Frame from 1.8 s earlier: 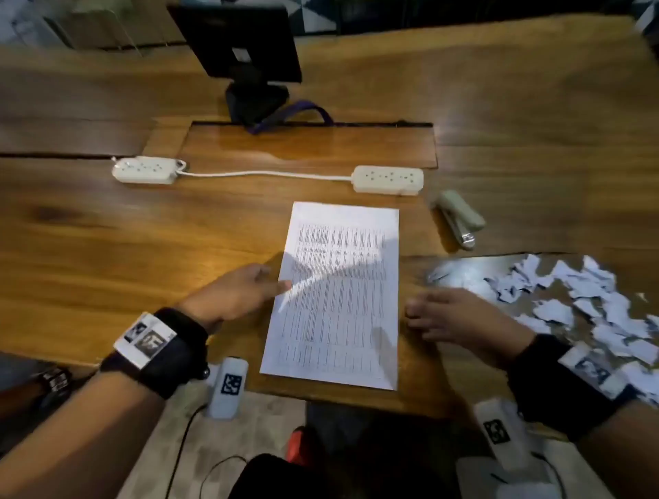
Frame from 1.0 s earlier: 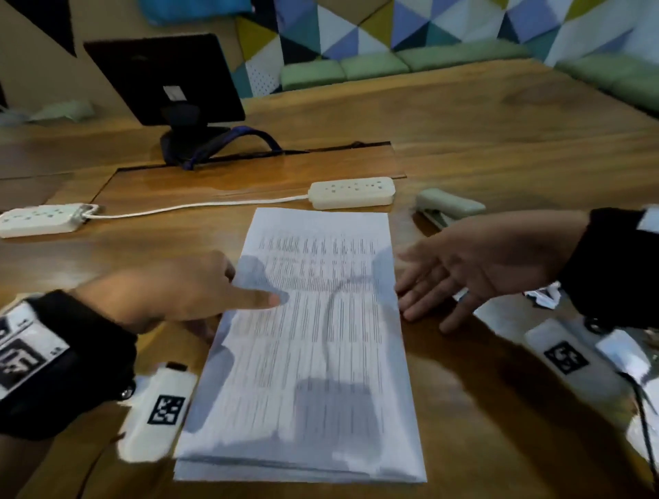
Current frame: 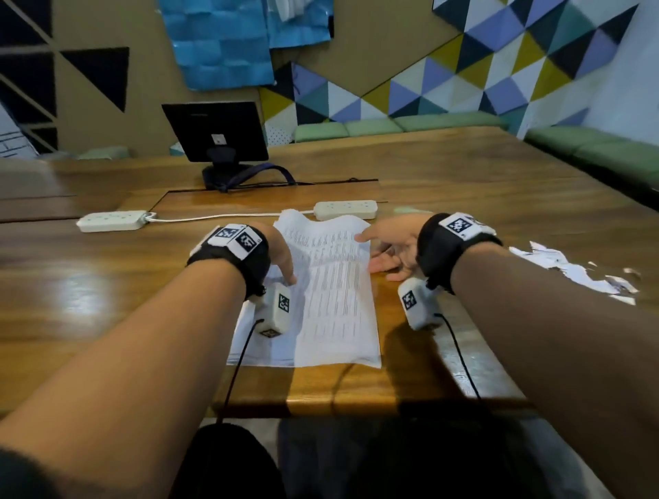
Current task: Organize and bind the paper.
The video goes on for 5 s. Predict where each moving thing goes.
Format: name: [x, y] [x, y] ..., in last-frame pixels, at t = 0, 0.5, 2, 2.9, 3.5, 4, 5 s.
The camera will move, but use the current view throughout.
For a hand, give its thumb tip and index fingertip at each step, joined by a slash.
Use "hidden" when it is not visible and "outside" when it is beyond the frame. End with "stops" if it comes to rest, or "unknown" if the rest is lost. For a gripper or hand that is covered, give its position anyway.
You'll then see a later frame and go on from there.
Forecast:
stack of printed white paper: [317, 288] [320, 286] [335, 295] [328, 297] [329, 198] [318, 173] [320, 180]
left hand: [296, 288]/[270, 269] [297, 284]/[282, 271] [297, 284]/[291, 259] [289, 280]/[273, 265] [278, 206]/[272, 176] [287, 206]/[295, 188] [265, 158]/[269, 133]
right hand: [354, 241]/[372, 254] [379, 216]/[378, 258] [384, 214]/[369, 255] [372, 269]/[363, 269] [371, 187]/[362, 175] [354, 200]/[363, 212] [361, 199]/[349, 199]

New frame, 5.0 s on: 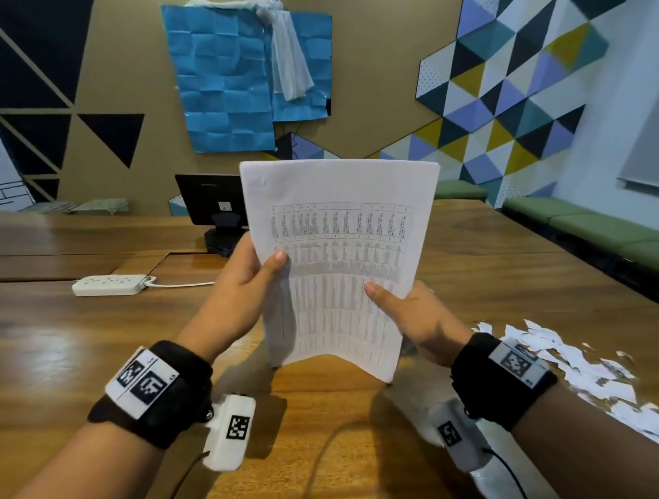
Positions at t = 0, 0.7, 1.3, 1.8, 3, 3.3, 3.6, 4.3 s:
stack of printed white paper: [336, 273] [335, 267] [337, 274] [337, 281] [349, 278] [319, 280] [298, 289] [320, 298]
beige stapler: hidden hidden [500, 150] [316, 113] [323, 101] [437, 226] [414, 291] [409, 297]
left hand: [283, 248]/[287, 224] [271, 255]/[272, 226] [279, 257]/[280, 231] [302, 256]/[294, 252] [303, 256]/[297, 251] [265, 247]/[266, 231] [247, 255]/[253, 231] [268, 258]/[274, 238]
right hand: [369, 284]/[357, 281] [413, 297]/[412, 294] [494, 119]/[484, 133] [290, 71]/[301, 92] [301, 61]/[301, 83] [423, 202]/[427, 210] [408, 283]/[415, 287] [392, 257]/[403, 280]

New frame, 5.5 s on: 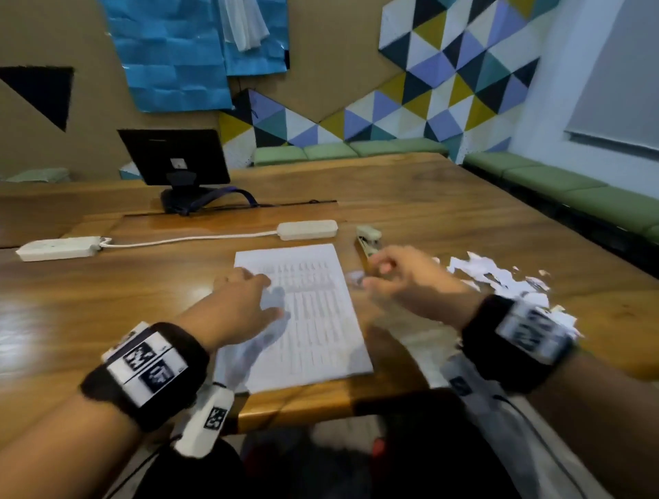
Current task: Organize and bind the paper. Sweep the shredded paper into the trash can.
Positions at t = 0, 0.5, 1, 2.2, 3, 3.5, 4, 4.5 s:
white plastic trash can: hidden outside outside [526, 467] [483, 480] [503, 468] [507, 461] [522, 473]
pile of torn paper scraps: [505, 286] [505, 286] [505, 286] [505, 286] [479, 302] [476, 307] stops
left hand: [282, 310]/[269, 282] outside/[564, 441] outside [479, 456]/[468, 453] [427, 441]/[423, 445] [442, 433]/[438, 439] [445, 424]/[445, 412] [455, 441]/[448, 448]
right hand: [366, 280]/[376, 280] outside outside [606, 476]/outside [562, 376]/[542, 342] [559, 377]/[538, 342] [597, 371]/[567, 333] [581, 396]/[554, 359]

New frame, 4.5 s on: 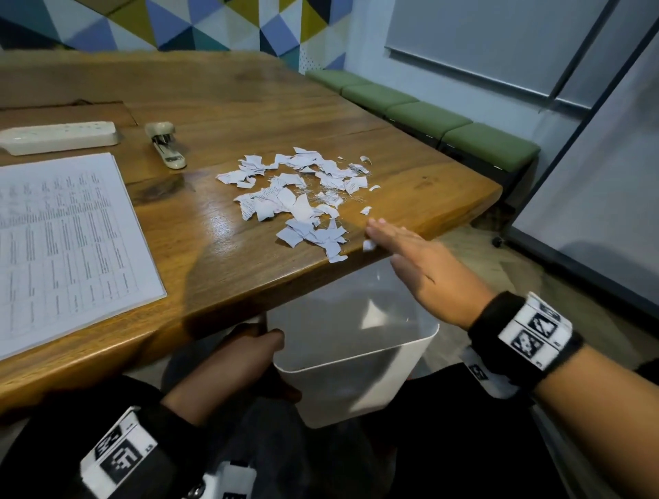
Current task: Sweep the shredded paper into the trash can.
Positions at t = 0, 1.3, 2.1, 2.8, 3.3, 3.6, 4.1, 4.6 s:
pile of torn paper scraps: [299, 199] [295, 194] [290, 191] [292, 193] [287, 191] [290, 193] [285, 182] [294, 186]
left hand: [290, 339]/[286, 348] [282, 333]/[285, 334] [265, 326]/[267, 323] [270, 321]/[274, 316] [270, 320]/[272, 316] [272, 324]/[275, 326] [269, 325]/[272, 315] [263, 318]/[257, 303]
right hand: [388, 253]/[368, 229] [384, 258]/[363, 228] [367, 244]/[337, 238] [373, 242]/[340, 224] [369, 269]/[333, 252] [322, 234]/[292, 217] [373, 225]/[337, 212] [367, 182]/[352, 180]

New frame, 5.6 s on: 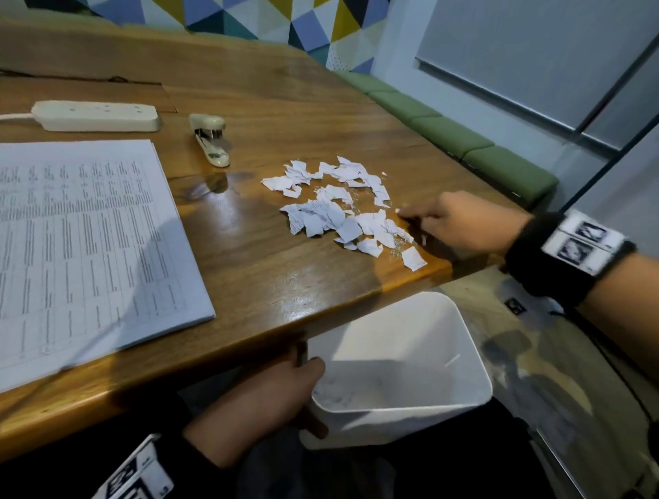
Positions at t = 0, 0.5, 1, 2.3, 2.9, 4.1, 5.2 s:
white plastic trash can: [393, 370] [394, 373] [393, 375] [384, 381] [390, 379] stops
pile of torn paper scraps: [338, 208] [336, 209] [335, 207] [329, 199] [326, 194] [326, 194] [327, 200]
left hand: [307, 334]/[301, 323] [318, 349]/[315, 338] [320, 355]/[321, 343] [309, 365]/[307, 357] [314, 366]/[318, 354] [316, 368]/[317, 350] [316, 364]/[309, 343]
right hand: [421, 218]/[396, 214] [434, 266]/[396, 253] [425, 275]/[388, 277] [409, 273]/[368, 274] [434, 265]/[394, 254] [433, 201]/[411, 203] [375, 193]/[353, 195]

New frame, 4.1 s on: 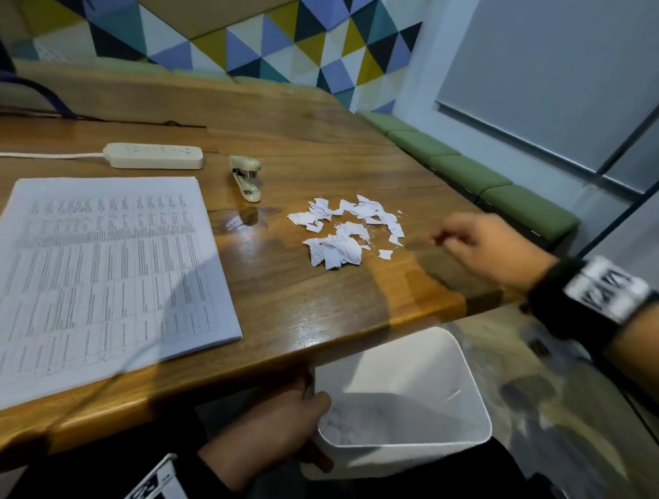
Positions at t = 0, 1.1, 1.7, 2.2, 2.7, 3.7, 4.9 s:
white plastic trash can: [399, 403] [401, 407] [397, 410] [392, 410] [385, 421] [387, 410] [386, 416]
pile of torn paper scraps: [345, 229] [346, 235] [346, 238] [347, 237] [342, 239] [337, 231] [338, 241]
left hand: [329, 394]/[330, 377] [328, 390]/[323, 370] [326, 394]/[325, 383] [323, 388]/[314, 369] [314, 394]/[311, 378] [316, 393]/[316, 382] [318, 394]/[319, 396]
right hand: [445, 242]/[424, 242] [391, 231]/[371, 232] [403, 267]/[376, 265] [431, 304]/[402, 294] [412, 319]/[380, 302] [392, 245]/[368, 246] [414, 333]/[381, 327]

